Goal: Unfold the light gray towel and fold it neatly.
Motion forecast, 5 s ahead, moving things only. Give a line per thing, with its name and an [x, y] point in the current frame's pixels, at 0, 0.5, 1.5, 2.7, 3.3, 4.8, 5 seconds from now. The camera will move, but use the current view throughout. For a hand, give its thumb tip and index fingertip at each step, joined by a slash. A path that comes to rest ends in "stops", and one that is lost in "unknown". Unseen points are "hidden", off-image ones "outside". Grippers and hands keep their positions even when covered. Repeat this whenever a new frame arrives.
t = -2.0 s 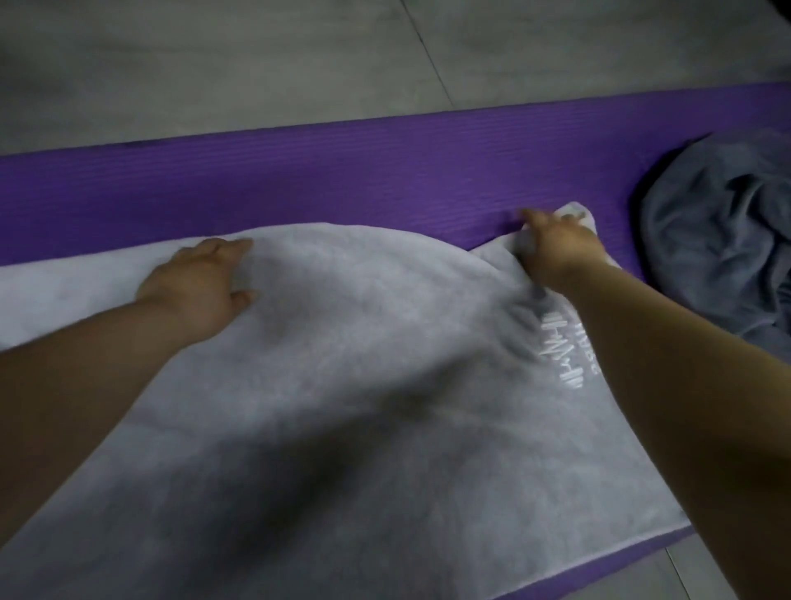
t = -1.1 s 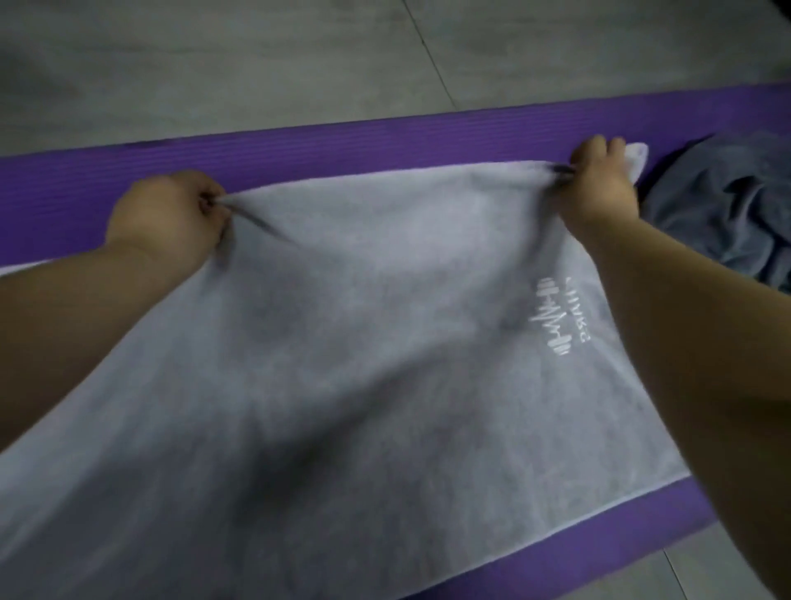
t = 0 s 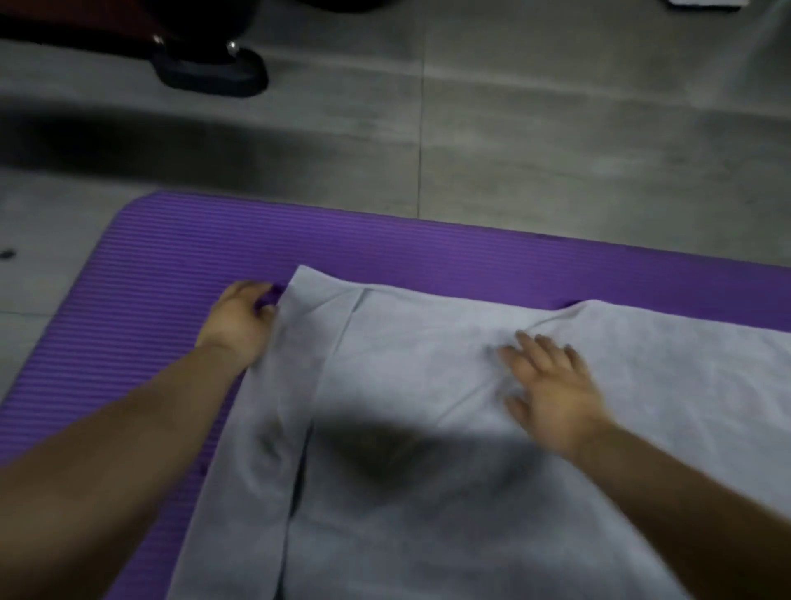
light gray towel: [556, 476] [524, 463] [515, 480] [696, 501] [784, 512] outside outside
left hand: [263, 308]/[264, 288] [308, 243]/[306, 245] [221, 571]/[225, 597] [440, 315]/[450, 275] outside outside outside
right hand: [504, 392]/[509, 361] [376, 501]/[390, 441] outside outside outside outside outside

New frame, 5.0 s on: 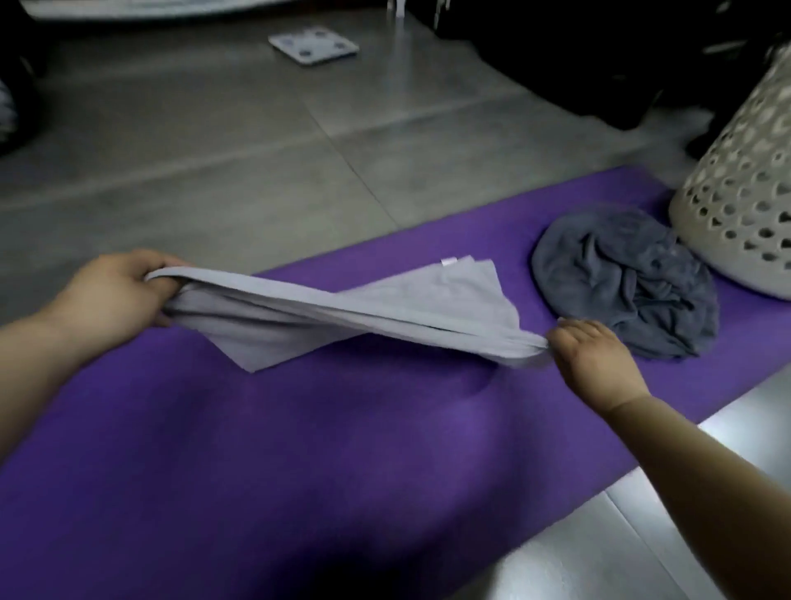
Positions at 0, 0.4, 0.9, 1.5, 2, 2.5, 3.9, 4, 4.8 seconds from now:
light gray towel: [365, 315] [204, 205] [119, 286] [40, 255] outside [188, 374] [238, 419] [238, 413] [178, 471]
left hand: [172, 271]/[199, 272] outside outside outside outside [1, 557]/outside [407, 378]/[386, 367] [378, 379]/[367, 369] [163, 358]/[130, 344]
right hand: [557, 356]/[557, 364] [518, 87]/[508, 52] [416, 111]/[407, 105] [406, 129]/[366, 127] outside [411, 349]/[414, 347] [398, 472]/[386, 452] [380, 469]/[373, 446] outside

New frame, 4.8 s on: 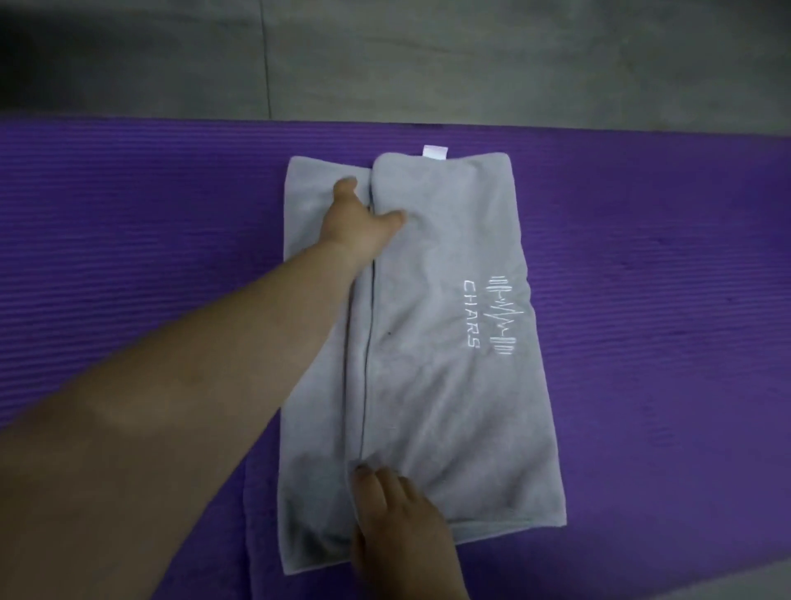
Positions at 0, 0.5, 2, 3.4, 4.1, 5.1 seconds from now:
light gray towel: [420, 359] [411, 353] [480, 356] [484, 365] [491, 358] [494, 348]
left hand: [407, 208]/[352, 172] [327, 191]/[321, 134] [500, 321]/[488, 282] [504, 329]/[508, 284] [441, 593]/[457, 456] [497, 382]/[479, 339]
right hand: [346, 521]/[340, 483] [331, 502]/[300, 541] [524, 483]/[547, 484] [550, 552]/[515, 471] [557, 520]/[542, 468] [503, 349]/[510, 345]

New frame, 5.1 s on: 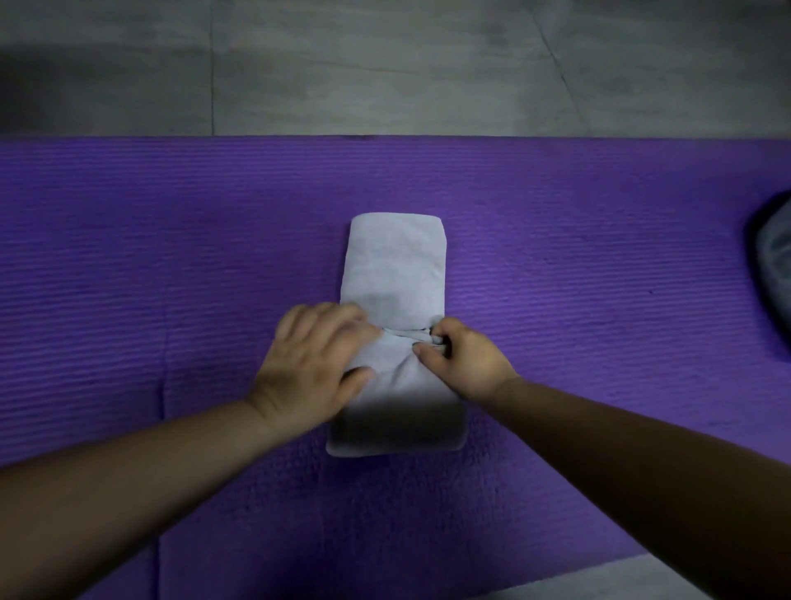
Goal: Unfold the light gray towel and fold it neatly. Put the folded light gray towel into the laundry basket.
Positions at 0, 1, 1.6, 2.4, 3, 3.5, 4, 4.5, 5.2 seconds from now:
light gray towel: [395, 334] [407, 364] [379, 324] [530, 555] hidden hidden hidden outside outside
left hand: [383, 362]/[371, 324] [377, 458]/[370, 361] [393, 317]/[333, 301] [416, 339]/[390, 356] unknown
right hand: [412, 337]/[422, 335] [432, 410]/[432, 370] [398, 271]/[419, 272] [645, 394]/[608, 424] unknown

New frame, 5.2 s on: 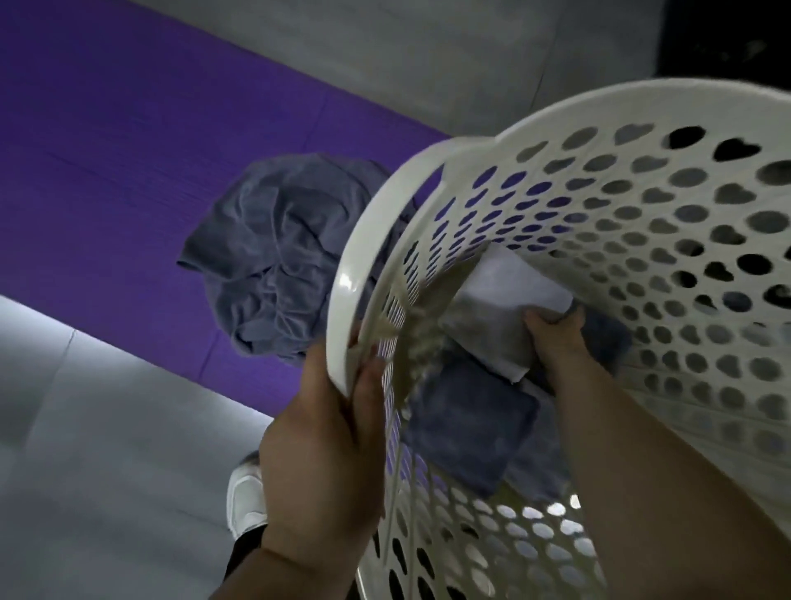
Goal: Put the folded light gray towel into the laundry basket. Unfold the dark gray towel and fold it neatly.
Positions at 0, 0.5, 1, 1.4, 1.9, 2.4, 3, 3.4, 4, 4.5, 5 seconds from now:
light gray towel: [504, 309] [513, 322] [539, 327] [539, 327] [539, 327] [539, 327] hidden hidden hidden hidden hidden
dark gray towel: [278, 254] [278, 254] [278, 254] [290, 251] [211, 187] hidden hidden hidden hidden hidden hidden
left hand: [386, 376]/[364, 320] [364, 339]/[329, 345] [171, 357]/[203, 340] [222, 297]/[213, 248] [4, 124]/outside unknown
right hand: [523, 308]/[568, 302] [510, 334]/[523, 272] [259, 190]/[255, 84] [263, 362]/[302, 314] [331, 206]/[339, 182] unknown

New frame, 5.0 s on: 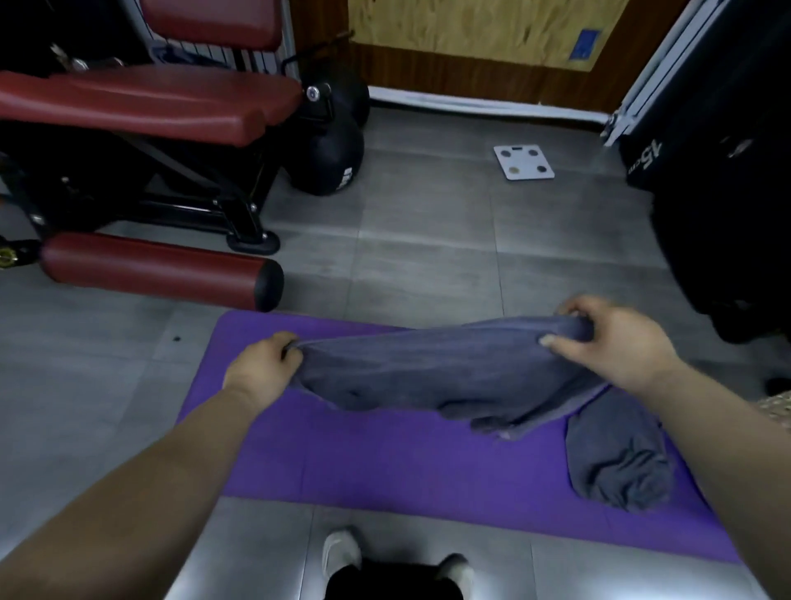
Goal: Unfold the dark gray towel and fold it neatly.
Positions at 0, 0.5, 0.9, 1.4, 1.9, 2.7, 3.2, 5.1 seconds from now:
dark gray towel: [445, 371] [401, 410] [391, 421] [395, 414] [401, 403] [408, 392] [404, 390] [405, 434]
left hand: [297, 342]/[299, 347] [344, 381]/[332, 391] [362, 371]/[353, 351] [392, 422]/[389, 410] [427, 452]/[425, 437] [408, 413]/[398, 406] [414, 417]/[414, 398] [328, 452]/[317, 422]
right hand: [544, 336]/[556, 323] [497, 398]/[487, 392] [447, 389]/[457, 371] [467, 423]/[472, 426] [489, 429]/[501, 417] [536, 374]/[560, 371] [525, 423]/[539, 426] [403, 373]/[403, 355]

